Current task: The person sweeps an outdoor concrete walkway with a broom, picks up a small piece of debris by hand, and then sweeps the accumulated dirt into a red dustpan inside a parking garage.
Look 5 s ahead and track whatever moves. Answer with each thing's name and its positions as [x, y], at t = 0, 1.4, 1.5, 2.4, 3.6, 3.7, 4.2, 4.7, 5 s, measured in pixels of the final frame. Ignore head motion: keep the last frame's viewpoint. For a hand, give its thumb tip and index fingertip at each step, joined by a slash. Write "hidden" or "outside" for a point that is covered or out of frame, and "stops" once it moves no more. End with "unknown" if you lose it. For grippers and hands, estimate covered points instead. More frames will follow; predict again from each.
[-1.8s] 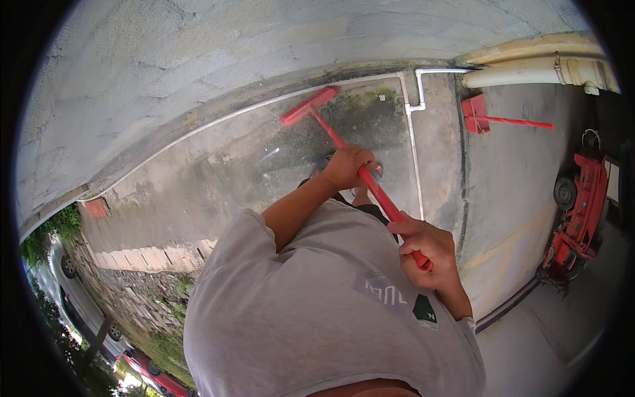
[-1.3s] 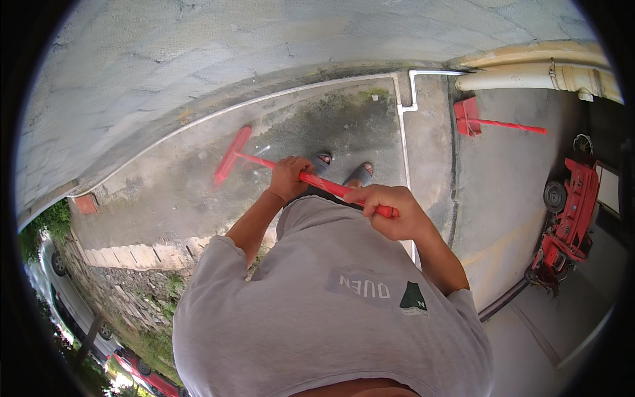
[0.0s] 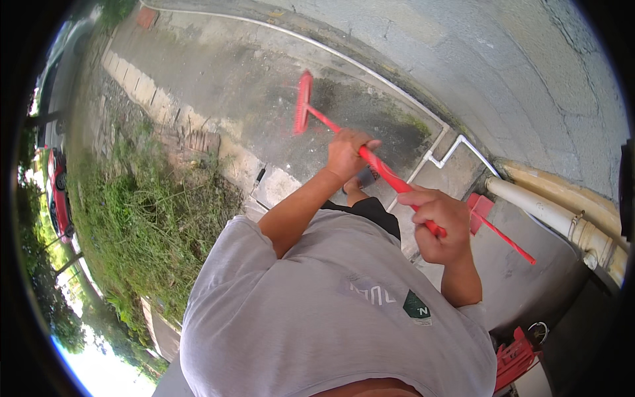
red broom: [331, 125] [322, 183] [346, 195] [243, 137] [207, 107] [203, 107] [241, 112] [177, 121] [203, 115]
left hand: [376, 143]/[370, 144] [352, 239]/[362, 230] [338, 230]/[348, 214] [288, 255]/[289, 254] [229, 221]/[233, 220] [226, 220]/[230, 219] [259, 228]/[263, 227] [239, 217]/[244, 216] [249, 214]/[254, 213]
right hand: [424, 217]/[422, 214] [352, 258]/[362, 235] [367, 253]/[381, 231] [260, 149]/[261, 144] [222, 111]/[226, 108] [222, 112]/[229, 103] [246, 110]/[247, 110] [192, 98]/[193, 103] [216, 91]/[214, 96]

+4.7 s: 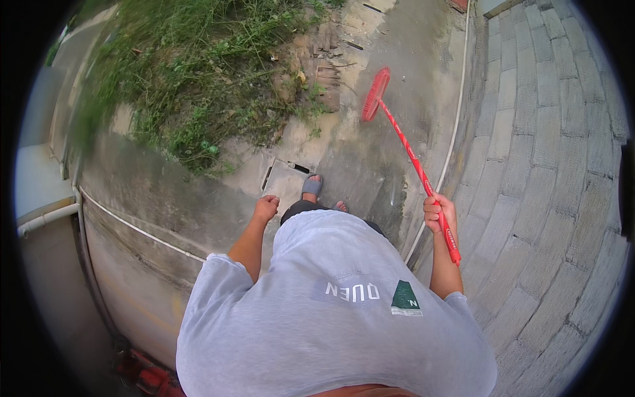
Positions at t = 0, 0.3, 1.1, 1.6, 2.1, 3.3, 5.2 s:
red broom: [408, 149] [414, 195] [422, 161] [417, 125] [407, 100] [406, 92] [437, 190]
left hand: [278, 198]/[277, 199] [283, 207]/[283, 208] [277, 181]/[277, 184] [282, 175]/[282, 180] [259, 140]/[260, 143] [248, 132]/[250, 137] [263, 165]/[263, 166]
right hand: [436, 191]/[432, 194] [440, 226]/[437, 229] [435, 181]/[433, 184] [430, 140]/[430, 145] [420, 111]/[420, 113] [407, 98]/[408, 100] [418, 212]/[421, 207]

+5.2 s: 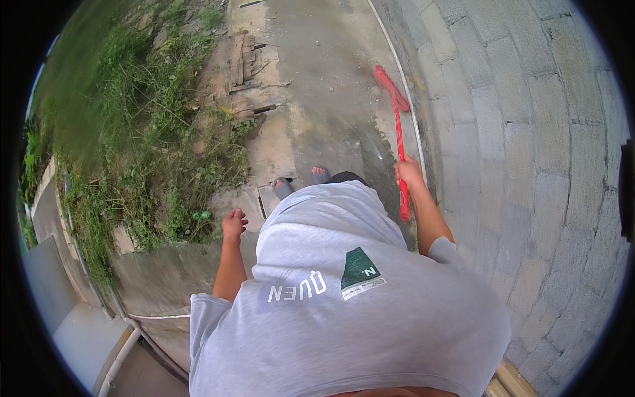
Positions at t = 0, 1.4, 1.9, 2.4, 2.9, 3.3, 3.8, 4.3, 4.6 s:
red broom: [399, 131] [294, 122] [313, 119] [353, 127] [364, 160] [387, 155] [294, 156] [329, 164] [366, 200]
left hand: [240, 211]/[242, 211] [249, 245]/[251, 245] [252, 236]/[254, 236] [242, 225]/[245, 226] [246, 228]/[246, 228] [244, 216]/[245, 217] [251, 247]/[253, 248] [264, 260]/[266, 259] [304, 278]/[307, 278]
right hand: [394, 164]/[396, 156] [310, 146]/[308, 140] [319, 150]/[323, 142] [374, 166]/[374, 153] [367, 183]/[368, 179] [400, 189]/[401, 181] [312, 164]/[321, 166] [370, 165]/[374, 170] [389, 191]/[394, 194]

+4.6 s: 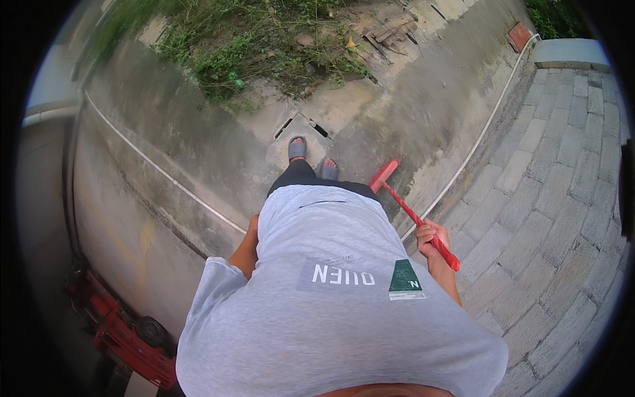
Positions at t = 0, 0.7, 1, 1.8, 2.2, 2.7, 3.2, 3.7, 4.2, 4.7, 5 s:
red broom: [405, 206] [355, 135] [359, 145] [428, 166] [476, 172] [474, 102] [490, 102] [508, 107] [486, 86] [500, 111] [473, 55]
left hand: [267, 212]/[268, 214] [238, 186]/[241, 188] [248, 183]/[251, 185] [245, 165]/[245, 163] [312, 108]/[310, 114] [313, 109]/[311, 106] [364, 58]/[361, 61] [370, 76]/[366, 80] [372, 76]/[368, 80] [371, 87]/[368, 91] [363, 95]/[359, 100]
right hand: [425, 218]/[428, 223] [395, 164]/[379, 161] [399, 165]/[379, 162] [442, 204]/[435, 199] [464, 182]/[465, 184] [461, 103]/[461, 104] [474, 101]/[476, 102] [506, 128]/[505, 125] [496, 117]/[494, 115] [506, 124]/[508, 126] [490, 76]/[493, 80]

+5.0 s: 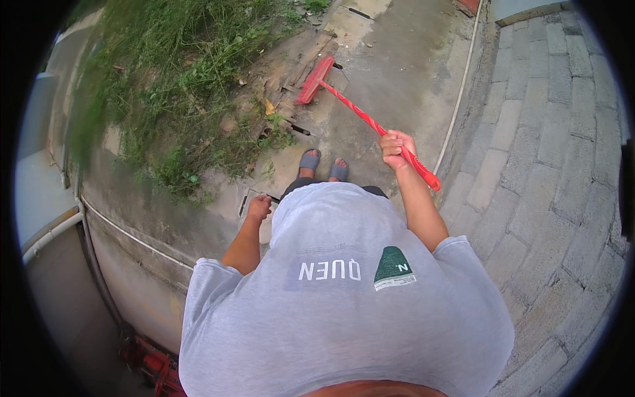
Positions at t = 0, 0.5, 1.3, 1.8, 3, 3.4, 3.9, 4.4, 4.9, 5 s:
red broom: [360, 114] [390, 148] [380, 146] [404, 157] [387, 113] [387, 113] [383, 107] [382, 92] stops
small thin piece of debris: hidden hidden hidden hidden hidden hidden [317, 96] [345, 24] [311, 23] [307, 22]
left hand: [269, 196]/[270, 199] [273, 186]/[276, 189] [271, 182]/[272, 184] [280, 166]/[279, 169] [308, 98]/[306, 100] [307, 95]/[304, 97] [322, 93]/[319, 95] [343, 29]/[342, 22] [308, 26]/[307, 19] [304, 27]/[304, 18]
right hand: [391, 132]/[395, 138] [419, 164]/[421, 169] [425, 180]/[427, 187] [434, 200]/[428, 191] [390, 179]/[390, 173] [385, 175]/[385, 171] [383, 163]/[381, 162] [382, 137]/[382, 139] [378, 131]/[377, 136] [376, 132]/[376, 136]

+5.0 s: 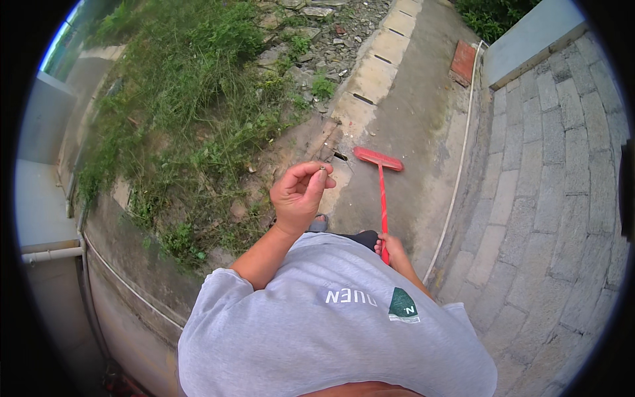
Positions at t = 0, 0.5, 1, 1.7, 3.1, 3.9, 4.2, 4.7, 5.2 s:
red broom: [383, 197] [382, 198] [382, 200] [381, 199] [439, 190] [392, 186] [376, 163] [364, 159] [370, 154]
left hand: [321, 174]/[320, 164] [326, 181]/[327, 162] [326, 181]/[330, 166] [325, 182]/[328, 166] [247, 253]/[247, 251] [256, 246]/[257, 246] stops
right hand: [380, 235]/[379, 239] [377, 235]/[376, 239] [377, 236]/[375, 240] [375, 236]/[374, 240] [425, 207]/[424, 206] [381, 204]/[384, 198] [389, 196]/[390, 192] [382, 186]/[381, 184] [380, 176]/[380, 170]

